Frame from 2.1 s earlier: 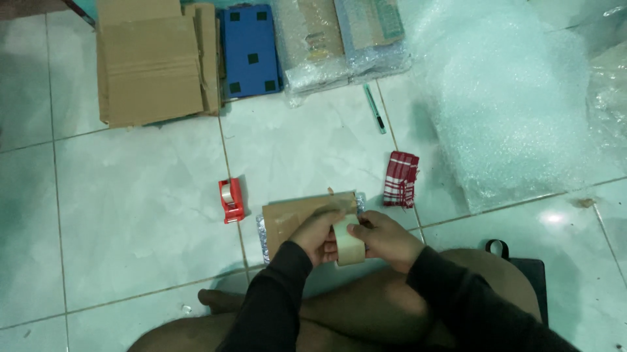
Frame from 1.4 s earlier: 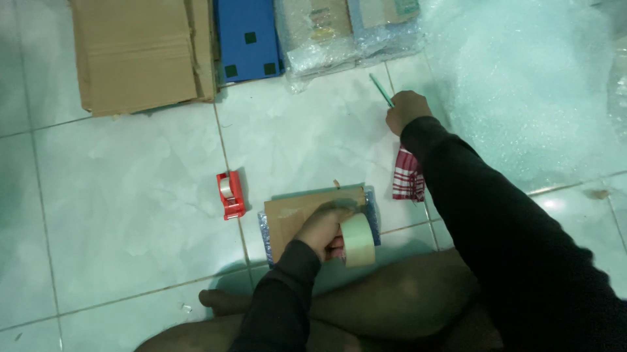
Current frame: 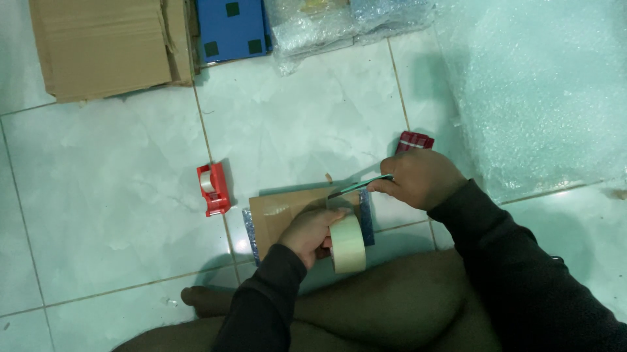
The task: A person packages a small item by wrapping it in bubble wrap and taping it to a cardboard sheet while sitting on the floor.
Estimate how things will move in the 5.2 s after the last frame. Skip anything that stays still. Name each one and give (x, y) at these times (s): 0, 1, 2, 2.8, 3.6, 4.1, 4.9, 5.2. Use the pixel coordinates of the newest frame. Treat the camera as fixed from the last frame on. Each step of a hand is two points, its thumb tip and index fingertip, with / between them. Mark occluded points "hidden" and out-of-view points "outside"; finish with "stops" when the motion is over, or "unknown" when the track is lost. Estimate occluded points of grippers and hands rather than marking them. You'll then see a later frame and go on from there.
roll of clear packing tape: (347, 244) (349, 246) (348, 246) (348, 249) (351, 289) (248, 299) (272, 310) (310, 294)
teal utility knife: (361, 185) (364, 186) (368, 191) (387, 108) (398, 119) stops
left hand: (345, 208)/(344, 218) (348, 207)/(345, 219) (352, 204)/(350, 217) (355, 208)/(352, 218) (361, 260)/(361, 251) (241, 270)/(260, 254) (268, 297)/(283, 279) (321, 296)/(339, 284)
right hand: (371, 183)/(397, 184) (370, 186)/(399, 184) (374, 189)/(402, 185) (399, 127)/(392, 110) (349, 228)/(332, 194) (352, 238)/(337, 199) (333, 244)/(329, 206) (330, 297)/(320, 274)

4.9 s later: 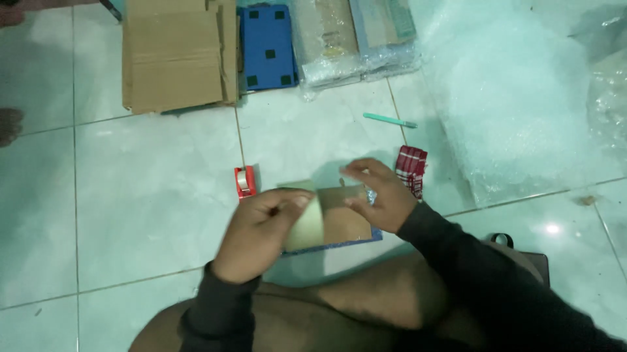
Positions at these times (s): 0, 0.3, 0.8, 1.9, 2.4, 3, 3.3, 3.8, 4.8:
roll of clear packing tape: (304, 217) (332, 208) (363, 196) (404, 176) (392, 183) (345, 243) (352, 247) (375, 217) (351, 213)
cardboard and bubble wrap package: (328, 217) (328, 217) (328, 217) (334, 183) (319, 172) (343, 190) (346, 184) (341, 208) (346, 211)
left hand: (303, 202)/(312, 197) (340, 206)/(353, 203) (347, 202)/(319, 154) (319, 206)/(304, 186) (290, 194)/(284, 180) (300, 215)/(302, 202) (303, 221)/(293, 205) (309, 215)/(296, 200) (352, 207)/(343, 184)
right hand: (344, 203)/(341, 171) (347, 210)/(340, 189) (377, 169)/(371, 171) (419, 131)/(410, 138) (407, 140)/(398, 145) (348, 234)/(340, 232) (367, 232)/(362, 225) (385, 171)/(380, 174) (349, 179)/(344, 179)

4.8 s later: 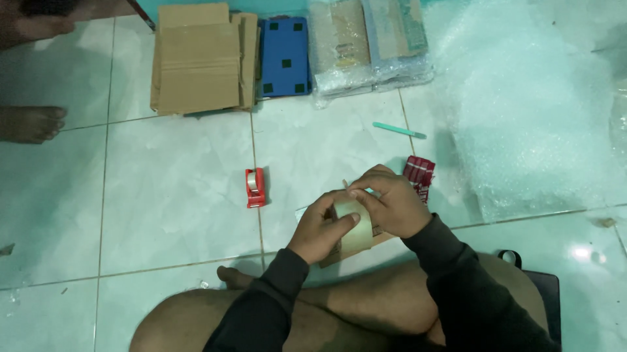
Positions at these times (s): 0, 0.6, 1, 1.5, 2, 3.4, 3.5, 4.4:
roll of clear packing tape: (354, 225) (350, 229) (353, 232) (352, 218) (364, 215) (354, 239) (351, 244) (354, 256)
cardboard and bubble wrap package: (351, 223) (351, 223) (351, 223) (351, 223) (346, 221) (373, 195) (375, 197) (373, 206)
left hand: (355, 219)/(349, 197) (350, 218)/(353, 202) (353, 215)/(355, 201) (355, 211)/(330, 177) (316, 225)/(289, 210) (330, 209)/(333, 201) (336, 213)/(337, 205) (342, 223)/(339, 219)
right hand: (353, 192)/(349, 191) (355, 190)/(351, 187) (358, 191)/(354, 190) (363, 183)/(359, 180) (380, 175)/(376, 174) (354, 220)/(347, 220) (356, 218)/(347, 219) (357, 217)/(358, 218)

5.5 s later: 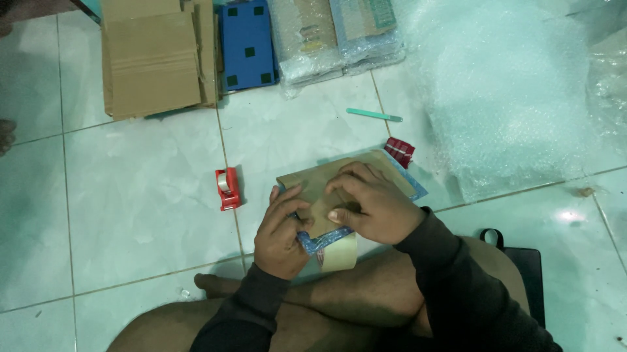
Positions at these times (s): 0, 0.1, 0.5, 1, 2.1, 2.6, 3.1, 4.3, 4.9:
roll of clear packing tape: (338, 254) (339, 254) (342, 255) (347, 264) (325, 191) (324, 189) (321, 227) (313, 243) (314, 242)
cardboard and bubble wrap package: (348, 198) (348, 197) (348, 196) (354, 207) (323, 173) (331, 183) (313, 171) (302, 166) (305, 161)
left hand: (317, 213)/(316, 213) (319, 215)/(312, 219) (321, 218)/(317, 222) (335, 227)/(324, 226) (297, 198)/(290, 185) (293, 195)/(299, 189) (271, 184)/(277, 177) (240, 201)/(242, 181) (234, 201)/(235, 182)
right hand: (329, 217)/(329, 192) (331, 214)/(329, 184) (334, 203)/(328, 167) (332, 235)/(338, 177) (314, 223)/(332, 181) (310, 209)/(335, 160) (302, 248)/(327, 201) (302, 266)/(318, 221) (302, 257)/(327, 222)

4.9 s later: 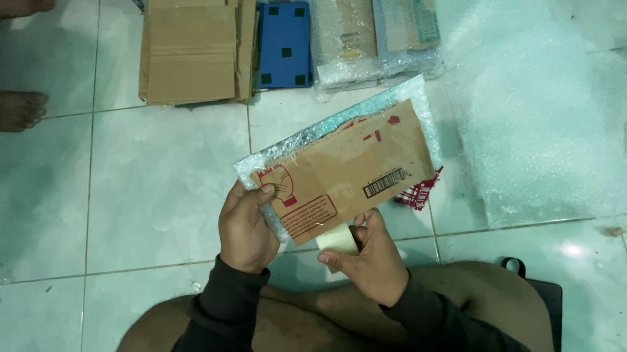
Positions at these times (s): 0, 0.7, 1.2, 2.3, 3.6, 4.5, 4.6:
roll of clear packing tape: (337, 244) (361, 233) (380, 235) (337, 222) (331, 229) (329, 222) (329, 225)
teal utility knife: (412, 127) (412, 127) (412, 127) (412, 127) (400, 129) (348, 161) (346, 167)
cardboard and bubble wrap package: (341, 163) (365, 178) (377, 177) (356, 208) (353, 220) stops
left hand: (265, 194)/(268, 176) (303, 184)/(304, 179) (347, 237)/(350, 196) (307, 195)/(302, 200) (329, 199)/(332, 215) (317, 199)/(331, 211) (316, 199)/(327, 211)
right hand: (325, 258)/(351, 226) (339, 235)/(355, 192) (376, 190)/(371, 192) (327, 221)/(343, 198) (393, 144)/(399, 124) (375, 173)/(361, 173) (372, 180)/(361, 181)

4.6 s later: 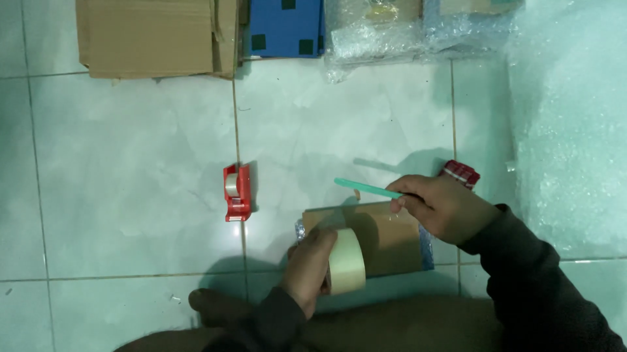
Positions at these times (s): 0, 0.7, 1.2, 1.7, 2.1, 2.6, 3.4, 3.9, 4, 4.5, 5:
roll of clear packing tape: (344, 261) (349, 259) (348, 259) (348, 260) (348, 261) (349, 262) (347, 264) (349, 264) (348, 265) (345, 266) (320, 282)
teal utility knife: (374, 190) (381, 197) (372, 202) (371, 204) (370, 204) (371, 208) (449, 126) (460, 120) (466, 121) stops
left hand: (330, 230)/(342, 233) (336, 228)/(346, 231) (337, 229)/(343, 230) (337, 231)/(347, 233) (337, 231)/(346, 234) (338, 230)/(345, 233) (336, 235)/(345, 235) (336, 232)/(351, 242) (336, 236)/(351, 240) (333, 235)/(349, 242) (309, 260)/(322, 251)
right hand: (406, 202)/(389, 198) (398, 206)/(396, 205) (392, 210)/(393, 211) (387, 212)/(395, 211) (383, 213)/(391, 214) (386, 216)/(395, 220) (465, 142)/(463, 142) (466, 145)/(477, 117) (433, 152)/(434, 142) (362, 236)/(344, 228) (342, 230)/(346, 221)

